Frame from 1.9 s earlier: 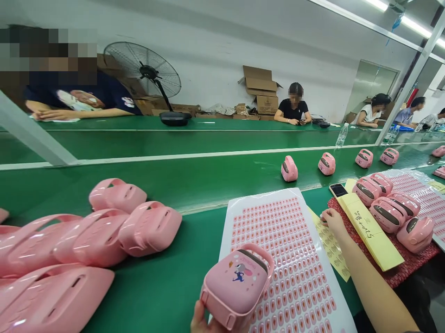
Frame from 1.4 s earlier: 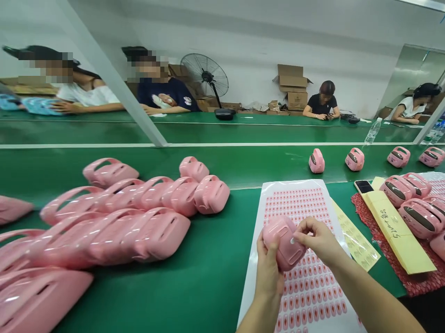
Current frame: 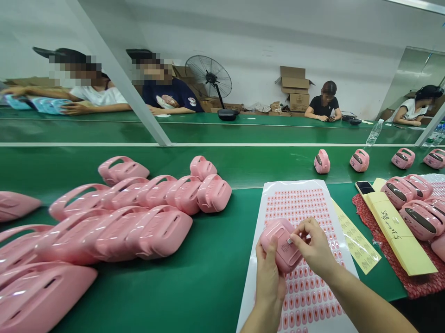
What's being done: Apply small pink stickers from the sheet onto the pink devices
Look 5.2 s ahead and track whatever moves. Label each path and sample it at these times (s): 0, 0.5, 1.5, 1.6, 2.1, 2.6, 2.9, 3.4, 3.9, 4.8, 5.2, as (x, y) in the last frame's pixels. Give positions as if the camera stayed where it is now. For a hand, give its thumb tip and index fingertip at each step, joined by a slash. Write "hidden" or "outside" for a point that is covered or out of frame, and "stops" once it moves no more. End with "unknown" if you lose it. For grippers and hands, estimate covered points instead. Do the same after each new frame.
pink device with handle and cartoon print: (282, 245) (274, 244) (268, 244) (269, 245) (269, 245) (266, 245) (265, 249) (278, 261) (279, 260) (282, 272) (253, 261)
left hand: (273, 232)/(270, 227) (264, 244)/(258, 228) (255, 247)/(260, 227) (256, 247)/(263, 226) (255, 245)/(264, 226) (252, 242)/(260, 226) (244, 250)/(262, 228) (257, 260)/(276, 235) (257, 258)/(275, 237) (264, 272)/(282, 242) (225, 272)/(251, 241)
right hand: (290, 236)/(293, 240) (340, 234)/(337, 217) outside/(300, 325) outside/(299, 324) outside/(294, 328) outside/(293, 328) (306, 307)/(302, 285) (293, 265)/(301, 239) (296, 259)/(298, 231) (290, 270)/(294, 238) outside/(295, 331)

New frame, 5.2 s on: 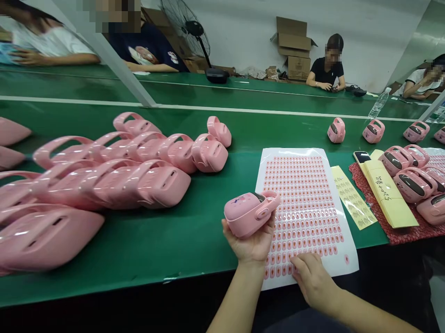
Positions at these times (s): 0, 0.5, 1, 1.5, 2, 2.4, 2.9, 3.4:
pink device with handle and cartoon print: (249, 213) (253, 213) (253, 214) (253, 214) (259, 217) (265, 220) (264, 220) (281, 240)
left hand: (221, 218)/(246, 197) (232, 217)/(250, 198) (232, 219)/(250, 198) (231, 218)/(248, 199) (240, 221)/(254, 202) (247, 226)/(257, 204) (246, 227)/(259, 204) (286, 268)/(262, 218)
right hand: (300, 273)/(287, 264) (296, 276)/(281, 268) (288, 275)/(282, 277) (290, 281)/(285, 259) (301, 284)/(294, 244) (305, 266)/(291, 255) (306, 267)/(291, 261) (320, 226)/(322, 203)

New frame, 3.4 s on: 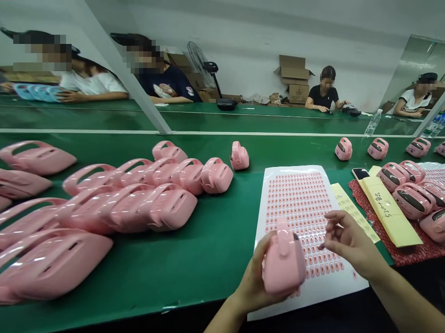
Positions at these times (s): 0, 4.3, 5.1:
pink device with handle and cartoon print: (284, 262) (312, 150) (312, 150)
pink device with handle and cartoon print: (239, 156) (253, 233) (253, 236)
left hand: (290, 293)/(265, 238) (229, 251)/(240, 230) (231, 245)/(240, 226)
right hand: (321, 245)/(322, 221) (292, 216)/(293, 205) (301, 297)/(281, 277)

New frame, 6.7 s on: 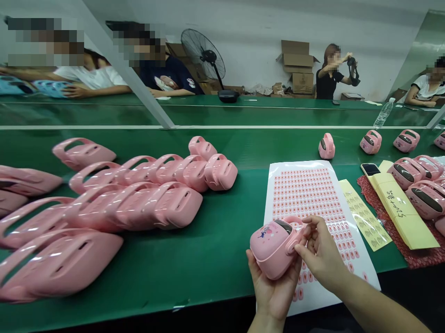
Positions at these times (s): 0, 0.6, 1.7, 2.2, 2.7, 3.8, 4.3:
pink device with handle and cartoon print: (277, 247) (278, 251) (253, 273) (254, 275) (264, 270) (291, 285) (292, 288)
left hand: (250, 247)/(283, 229) (255, 249)/(282, 232) (218, 286)/(256, 252) (216, 293)/(259, 250) (247, 296)/(264, 252) (288, 307)/(278, 253) (290, 320)/(282, 253)

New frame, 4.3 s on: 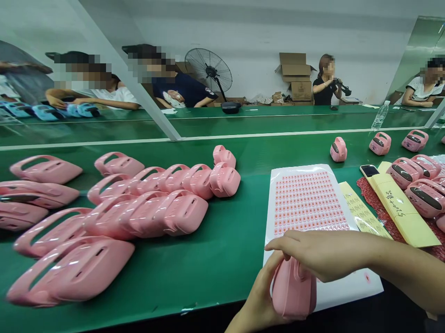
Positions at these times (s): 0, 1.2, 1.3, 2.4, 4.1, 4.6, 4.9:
pink device with handle and cartoon print: (293, 286) (297, 274) (298, 273) (295, 263) hidden (291, 230) (292, 225)
left hand: (293, 319)/(283, 253) (307, 310)/(285, 248) (308, 306)/(287, 247) (303, 284)/(284, 243) unknown
right hand: (312, 266)/(263, 253) (304, 273)/(288, 234) (300, 251)/(292, 236) (298, 252)/(303, 255) (345, 189)/(347, 193) (321, 204)/(324, 209) (298, 221)/(301, 226)

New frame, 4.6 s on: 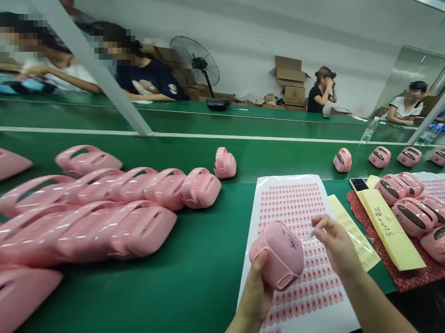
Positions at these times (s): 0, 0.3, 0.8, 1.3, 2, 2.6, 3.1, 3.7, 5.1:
pink device with handle and cartoon print: (277, 254) (282, 248) (283, 248) (283, 248) (274, 247) (256, 249) (264, 255) (273, 261) (305, 158)
pink device with handle and cartoon print: (225, 164) (225, 164) (225, 164) (225, 164) (225, 164) (225, 164) (225, 164) (225, 164) (236, 156)
left hand: (266, 248)/(265, 233) (274, 236)/(274, 230) (274, 236)/(271, 231) (276, 234)/(271, 229) (264, 236)/(265, 224) (247, 252)/(245, 228) unknown
right hand: (314, 228)/(315, 232) (287, 248)/(290, 252) (288, 246)/(289, 249) (289, 243)/(290, 248) (339, 203)/(337, 205) (340, 208)/(338, 207) (343, 208)/(341, 210) (294, 231)/(298, 240) (234, 162)/(236, 162)

